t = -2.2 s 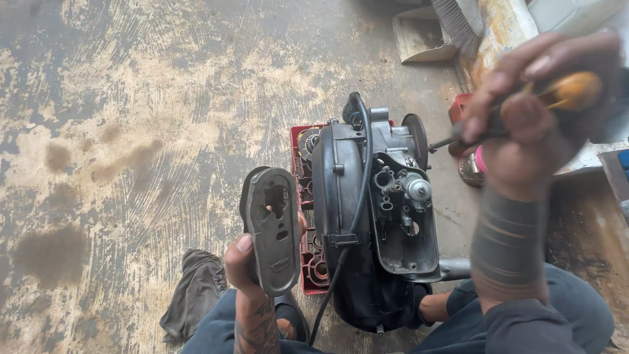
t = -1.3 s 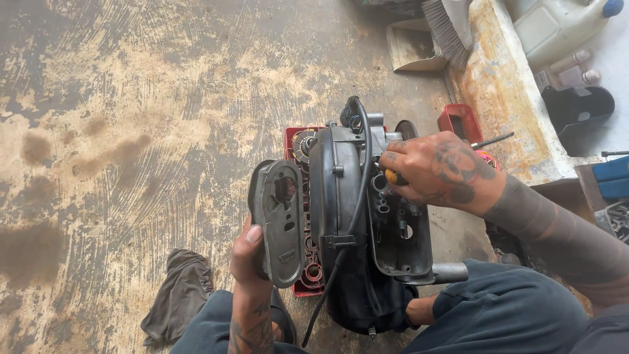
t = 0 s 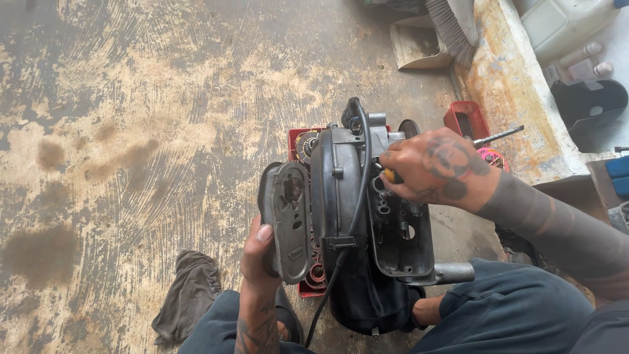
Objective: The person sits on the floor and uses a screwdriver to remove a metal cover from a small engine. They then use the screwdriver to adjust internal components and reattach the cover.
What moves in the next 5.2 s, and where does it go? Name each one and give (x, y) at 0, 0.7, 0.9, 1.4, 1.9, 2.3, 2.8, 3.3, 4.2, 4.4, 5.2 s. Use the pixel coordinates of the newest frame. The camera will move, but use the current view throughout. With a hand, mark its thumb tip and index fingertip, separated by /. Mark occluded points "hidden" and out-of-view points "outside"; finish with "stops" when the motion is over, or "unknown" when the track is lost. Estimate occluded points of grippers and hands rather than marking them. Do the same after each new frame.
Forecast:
oval grey metal air filter cover: (288, 222) (287, 216) (287, 214) (296, 219) (297, 222) (302, 224) (289, 243) (286, 234) stops
left hand: (264, 230)/(291, 210) (266, 226)/(285, 214) (268, 224)/(286, 214) (276, 231)/(296, 220) (277, 233)/(301, 224) (284, 233)/(309, 222) (252, 239)/(298, 250) (256, 232)/(289, 235) (259, 232)/(292, 238) (260, 232)/(294, 240) (260, 234)/(297, 230)
right hand: (391, 179)/(399, 169) (386, 185)/(395, 168) (389, 184)/(396, 173) (397, 192)/(393, 179) (390, 183)/(400, 170) (401, 188)/(398, 176) (392, 182)/(400, 173) (398, 181)/(397, 174) (396, 181)/(405, 166) (403, 182)/(402, 167) (406, 180)/(404, 173)

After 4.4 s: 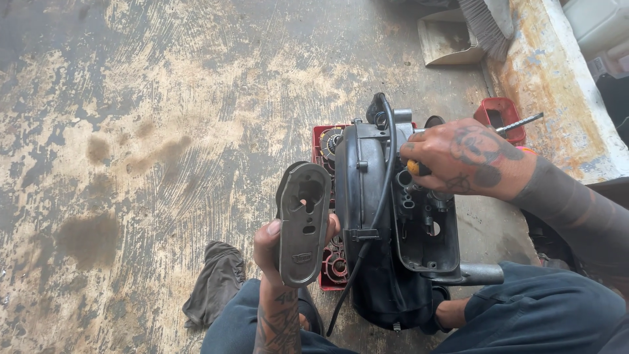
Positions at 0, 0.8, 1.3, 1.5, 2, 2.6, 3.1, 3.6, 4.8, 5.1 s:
oval grey metal air filter cover: (303, 224) (304, 225) (305, 226) (307, 227) (312, 225) (364, 196) (401, 190) (387, 200) stops
yellow and black screwdriver: (419, 167) (421, 169) (419, 167) (419, 169) (423, 165) (548, 155) (604, 198) (606, 201) (605, 200) (599, 197)
small metal screw: hidden hidden hidden hidden hidden (511, 153) (566, 192) (569, 196) (568, 195) (562, 194)
left hand: (276, 221)/(308, 229) (276, 223)/(312, 220) (276, 225)/(314, 213) (277, 226)/(316, 209) (281, 225)/(323, 221) (383, 224)/(357, 214) (422, 199)/(383, 204) (408, 209)/(372, 218) (380, 236)/(357, 226) (392, 239)/(365, 233)
right hand: (420, 175)/(418, 160) (423, 173)/(420, 166) (422, 173)/(420, 160) (427, 177)/(420, 169) (428, 173)/(418, 159) (524, 165)/(525, 149) (573, 199)/(579, 188) (577, 204)/(582, 194) (572, 203)/(580, 195) (567, 199)/(574, 191)

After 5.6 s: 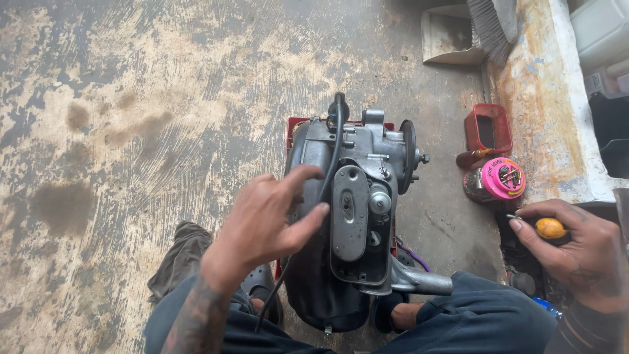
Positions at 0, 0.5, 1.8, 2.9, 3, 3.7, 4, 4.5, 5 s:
oval grey metal air filter cover: (350, 212) (350, 209) (352, 219) (323, 205) (289, 205) (224, 250) (220, 249) (211, 249) (212, 247)
yellow and black screwdriver: (551, 230) (420, 245) (529, 251) (555, 283) (521, 280) (362, 213) (360, 211) (355, 203) (358, 201)
small metal screw: (512, 216) (382, 228) (489, 230) (512, 261) (476, 259) (345, 192) (344, 189) hidden hidden
left hand: (324, 207)/(321, 179) (340, 220)/(331, 172) (297, 189)/(314, 181) (338, 233)/(309, 224) (300, 225)/(284, 222) (232, 281)/(220, 254) (232, 284)/(218, 255) (220, 275)/(210, 250) (222, 276)/(213, 251)
right hand: (519, 228)/(525, 218) (395, 235)/(390, 223) (492, 243)/(499, 229) (513, 271)/(521, 260) (481, 272)/(487, 259) (351, 200)/(350, 193) (349, 199)/(349, 190) (343, 190)/(351, 195) (344, 189)/(363, 202)

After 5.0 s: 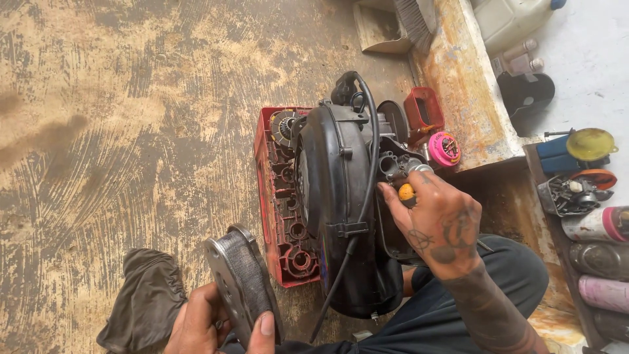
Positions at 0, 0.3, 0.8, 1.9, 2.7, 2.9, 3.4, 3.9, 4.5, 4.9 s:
oval grey metal air filter cover: (244, 285) (245, 285) (256, 284) (253, 260) stops
yellow and black screwdriver: (407, 194) (426, 205) (419, 202) (480, 182) (478, 191) (484, 190) (479, 185) (481, 194) (479, 193) (481, 188)
left hand: (265, 318)/(236, 290) (266, 317)/(236, 288) (278, 320)/(243, 288) (270, 277)/(246, 271) (271, 275)/(248, 269) (271, 276)/(248, 268) (272, 275)/(249, 271) (273, 275)/(250, 269) (270, 276)/(248, 269) (268, 274)/(245, 266)
right hand: (387, 184)/(413, 193) (406, 196)/(408, 186) (405, 190)/(409, 186) (480, 188)/(502, 149) (469, 200)/(493, 163) (477, 201)/(504, 163) (474, 194)/(499, 156) (447, 206)/(504, 166) (485, 214)/(466, 156) (481, 204)/(478, 137)

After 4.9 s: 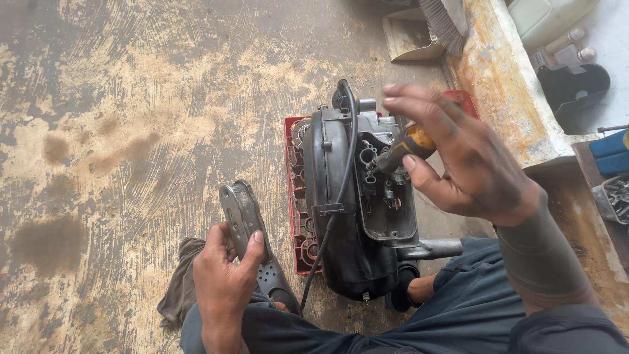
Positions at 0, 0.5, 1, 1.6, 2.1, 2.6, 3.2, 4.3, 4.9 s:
oval grey metal air filter cover: (244, 222) (243, 221) (243, 223) (242, 223) (242, 223) (245, 224) (243, 224) (234, 252) (241, 244)
yellow and black screwdriver: (405, 148) (411, 155) (415, 149) (396, 152) (397, 149) (383, 160) (392, 153) (404, 142) (408, 138)
left hand: (256, 236)/(241, 231) (257, 236)/(241, 230) (257, 237)/(241, 231) (255, 237)/(240, 232) (255, 237)/(240, 232) (259, 237)/(242, 235) (258, 238)/(241, 237) (204, 268)/(241, 237) (216, 263)/(235, 239)
right hand: (413, 164)/(389, 102) (371, 156)/(386, 103) (412, 158)/(407, 92) (403, 167)/(379, 126) (403, 171)/(383, 125) (397, 183)/(369, 146) (379, 171)/(393, 130) (407, 165)/(395, 118) (414, 161)/(410, 104)

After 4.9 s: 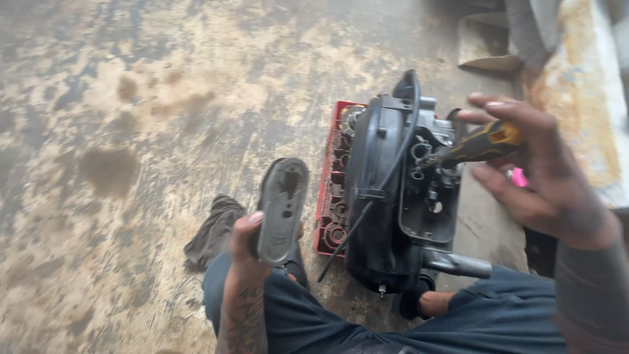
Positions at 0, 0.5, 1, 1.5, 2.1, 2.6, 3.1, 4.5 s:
oval grey metal air filter cover: (282, 211) (294, 217) (305, 215) (359, 235) (401, 246) (391, 209) (396, 174) (409, 172)
yellow and black screwdriver: (478, 145) (487, 140) (494, 160) (543, 247) (506, 274) (594, 289) (598, 282) (577, 266)
left hand: (257, 222)/(278, 206) (284, 241)/(275, 231) (276, 218)/(309, 223) (372, 257)/(345, 236) (405, 275)/(399, 251) (398, 203)/(397, 193) (412, 190)/(381, 183) (444, 191)/(385, 188)
right hand: (477, 171)/(491, 108) (490, 158)/(515, 100) (489, 168)/(536, 129) (540, 255)/(578, 221) (474, 277)/(474, 248) (561, 284)/(566, 259) (568, 277)/(574, 254) (552, 259)/(553, 242)

